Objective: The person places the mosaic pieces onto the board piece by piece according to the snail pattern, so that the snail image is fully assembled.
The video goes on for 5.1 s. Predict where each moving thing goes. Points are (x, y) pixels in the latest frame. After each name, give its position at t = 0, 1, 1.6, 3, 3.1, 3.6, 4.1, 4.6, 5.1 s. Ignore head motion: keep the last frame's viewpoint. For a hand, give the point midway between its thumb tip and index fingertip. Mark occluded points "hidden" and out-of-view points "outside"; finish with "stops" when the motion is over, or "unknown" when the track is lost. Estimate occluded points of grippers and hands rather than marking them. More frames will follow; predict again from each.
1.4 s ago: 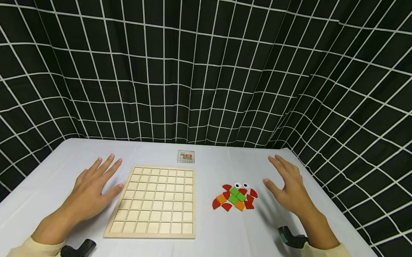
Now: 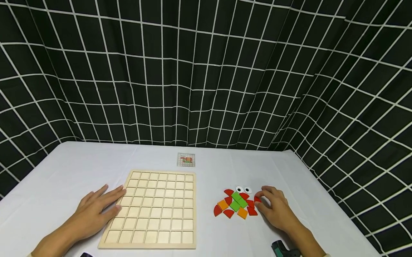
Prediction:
red quarter-circle mosaic piece: (257, 199) (250, 189) (225, 183) (181, 189) (181, 191) stops
right hand: (259, 201) (251, 189) (227, 184) (182, 189) (182, 191) (181, 192) (183, 189) (206, 175) (251, 177)

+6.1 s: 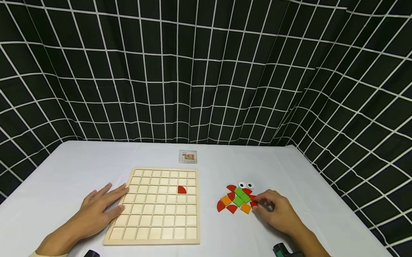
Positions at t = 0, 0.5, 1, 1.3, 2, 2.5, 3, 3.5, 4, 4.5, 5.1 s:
red quarter-circle mosaic piece: (254, 205) (254, 206) (252, 207) (252, 208) (255, 208) (256, 209) (256, 207) (245, 197) (222, 193) (197, 189) (185, 190)
right hand: (257, 205) (255, 206) (256, 208) (254, 208) (254, 210) (257, 211) (256, 209) (244, 200) (221, 195) (196, 192) (185, 193)

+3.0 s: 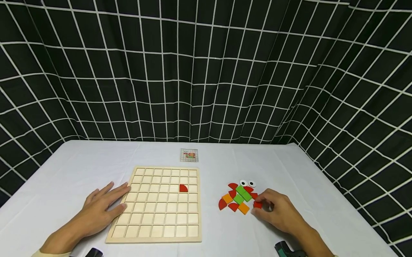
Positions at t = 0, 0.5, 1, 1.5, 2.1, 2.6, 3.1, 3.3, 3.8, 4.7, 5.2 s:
red quarter-circle mosaic piece: (257, 205) (246, 195) (223, 191) (198, 188) (187, 189) (182, 198) stops
right hand: (258, 208) (246, 198) (222, 194) (198, 190) (186, 191) (182, 200) (185, 198) (186, 197) (188, 196) (200, 187) (229, 185)

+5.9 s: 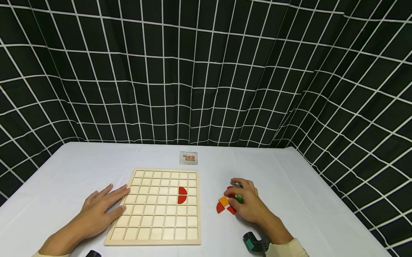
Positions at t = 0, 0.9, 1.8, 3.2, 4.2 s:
orange square mosaic piece: (223, 201) (226, 189) (204, 182) (173, 186) (172, 190)
right hand: (231, 198) (230, 192) (208, 182) (177, 187) (179, 186)

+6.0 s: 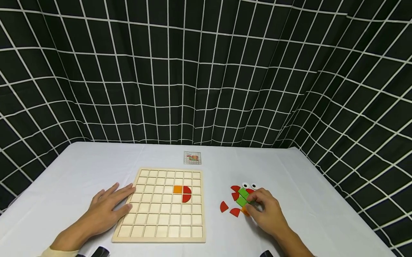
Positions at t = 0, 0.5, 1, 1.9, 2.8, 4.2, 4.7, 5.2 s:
orange square mosaic piece: (245, 211) (246, 209) (245, 202) (216, 188) (180, 183) (177, 197) stops
right hand: (251, 205) (249, 210) (246, 204) (218, 191) (182, 184) (179, 198) (188, 186) (230, 177)

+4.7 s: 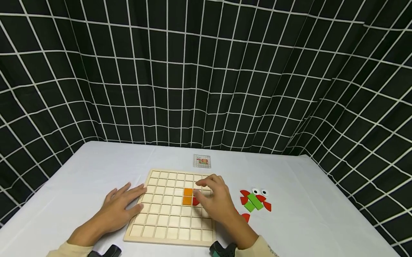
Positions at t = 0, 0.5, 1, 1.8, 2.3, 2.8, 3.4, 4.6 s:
red quarter-circle mosaic piece: (267, 206) (267, 206) (267, 206) (267, 206) (267, 206) (267, 207) (267, 206) (246, 182)
right hand: (199, 189) (242, 181) (268, 190) (270, 205) (268, 207) (269, 207) (270, 207) (250, 183)

